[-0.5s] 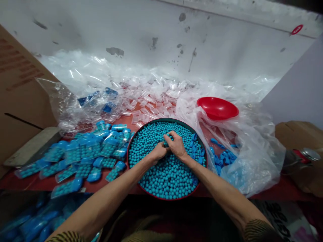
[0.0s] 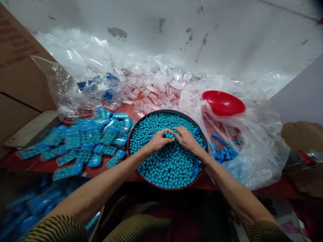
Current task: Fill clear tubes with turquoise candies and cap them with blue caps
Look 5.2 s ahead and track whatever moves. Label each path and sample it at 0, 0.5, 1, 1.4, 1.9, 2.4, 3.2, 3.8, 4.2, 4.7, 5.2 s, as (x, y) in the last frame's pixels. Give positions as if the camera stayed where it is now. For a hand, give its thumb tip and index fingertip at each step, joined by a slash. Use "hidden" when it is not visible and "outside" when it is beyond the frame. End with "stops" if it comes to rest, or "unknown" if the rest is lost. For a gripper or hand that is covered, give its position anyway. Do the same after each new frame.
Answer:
clear tube of turquoise candies: (169, 136) (169, 140) (167, 140) (163, 138) (167, 146) (170, 148) (171, 150) (167, 148) (167, 146) (167, 146) (167, 149)
blue cap: hidden hidden hidden hidden hidden hidden hidden (181, 131) (173, 140) (171, 141) (169, 144)
left hand: (173, 141)/(173, 137) (173, 143)/(172, 141) (169, 139)/(170, 135) (166, 138)/(167, 134) (171, 143)/(171, 143) (174, 148)/(173, 149) (175, 149)/(173, 147) (171, 145)/(169, 141) (169, 144)/(168, 142) (168, 145)/(169, 140) (169, 148)/(171, 140)
right hand: (173, 137)/(170, 133) (178, 121)/(176, 127) (172, 148)/(170, 143) (177, 141)/(174, 136) (172, 148)/(170, 147) (173, 155)/(175, 152) (184, 151)/(184, 153) (182, 134)/(180, 132) (176, 141)/(173, 139) (175, 145)/(171, 142) (175, 149)/(170, 144)

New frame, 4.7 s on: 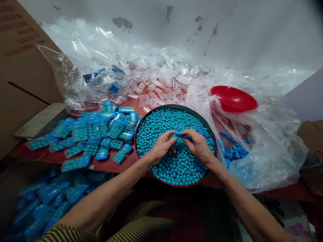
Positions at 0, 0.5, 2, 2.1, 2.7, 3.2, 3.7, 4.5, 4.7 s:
clear tube of turquoise candies: (176, 141) (176, 143) (176, 144) (176, 146) (167, 137) (111, 122) hidden hidden hidden
blue cap: (180, 135) (178, 138) (176, 136) (177, 138) (169, 130) (115, 119) hidden hidden hidden
left hand: (178, 139)/(178, 135) (179, 142)/(180, 135) (180, 142)/(179, 133) (182, 143)/(181, 134) (170, 136)/(169, 129) (111, 122)/(109, 114) (124, 153)/(133, 142) (153, 101)/(150, 97) unknown
right hand: (184, 140)/(180, 137) (185, 144)/(179, 139) (172, 157)/(176, 130) (171, 158)/(177, 130) (184, 148)/(186, 127) (196, 158)/(194, 150) (170, 172)/(163, 153) (172, 97)/(175, 99) (168, 96)/(172, 97)

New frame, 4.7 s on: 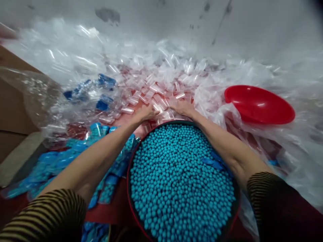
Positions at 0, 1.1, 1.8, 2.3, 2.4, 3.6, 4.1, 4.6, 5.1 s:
handful of empty clear tubes: (161, 110) (191, 131) (178, 155) stops
stack of clear tubes: hidden hidden (173, 180) (174, 181) (174, 182) (180, 204) (184, 222) (177, 198) (186, 197)
clear tube: hidden hidden (182, 205) (191, 198) (194, 200) (185, 209) hidden hidden hidden
right hand: (171, 108)/(176, 107) (198, 121)/(197, 119) (183, 212)/(183, 187) (199, 198)/(198, 188) (202, 200)/(201, 190) (189, 227)/(188, 195) (190, 229)/(181, 227) (187, 165)/(185, 156) (191, 191)/(182, 184)

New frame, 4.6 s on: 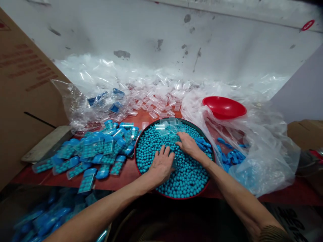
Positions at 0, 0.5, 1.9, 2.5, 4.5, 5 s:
stack of clear tubes: (171, 165) (177, 161) (173, 162) (171, 164) (175, 159) (174, 159)
left hand: (173, 168)/(174, 157) (173, 167)/(176, 152) (171, 169)/(174, 148) (170, 169)/(171, 158) unknown
right hand: (178, 143)/(175, 137) (180, 157)/(173, 153) (176, 156)/(170, 151) (163, 140)/(160, 133) (180, 167)/(176, 167) (178, 165)/(179, 168)

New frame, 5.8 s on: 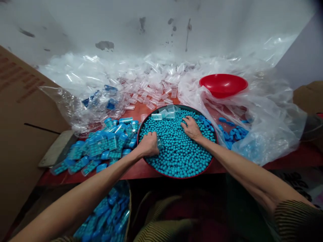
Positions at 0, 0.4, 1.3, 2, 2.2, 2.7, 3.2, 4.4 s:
stack of clear tubes: (159, 144) (163, 142) (175, 134) (171, 136) (174, 134) (168, 135) (169, 135) (174, 134)
handful of blue caps: (236, 134) (236, 134) (236, 134) (236, 134) (236, 134) (236, 134) (236, 134) (225, 124)
left hand: (155, 151)/(155, 141) (161, 147)/(160, 137) (183, 141)/(175, 126) (179, 140)/(173, 126) (180, 144)/(171, 125) (177, 142)/(168, 125) (167, 141)/(163, 127) (226, 126)/(226, 121)
right hand: (181, 124)/(180, 120) (177, 114)/(174, 120) (179, 119)/(176, 121) (172, 129)/(169, 126) (181, 121)/(175, 120) (170, 131)/(165, 128) (201, 121)/(198, 120) (229, 130)/(224, 123)

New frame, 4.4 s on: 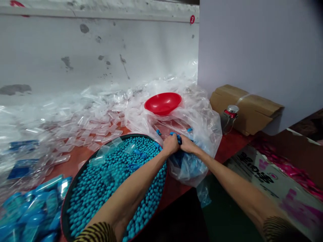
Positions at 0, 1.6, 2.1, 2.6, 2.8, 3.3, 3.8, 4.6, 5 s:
clear tube of turquoise candies: hidden hidden hidden hidden hidden (120, 184) (112, 196) (113, 211) (104, 202)
handful of blue caps: (177, 139) (140, 157) stops
blue cap: hidden hidden (158, 132) (151, 128) (147, 127) hidden hidden hidden hidden
left hand: (177, 143)/(176, 137) (151, 130)/(153, 128) (146, 129)/(149, 125) (89, 166)/(92, 160) (83, 196)/(89, 189) (123, 188)/(121, 181) (111, 198)/(112, 194) (112, 209)/(118, 202) (102, 204)/(109, 194)

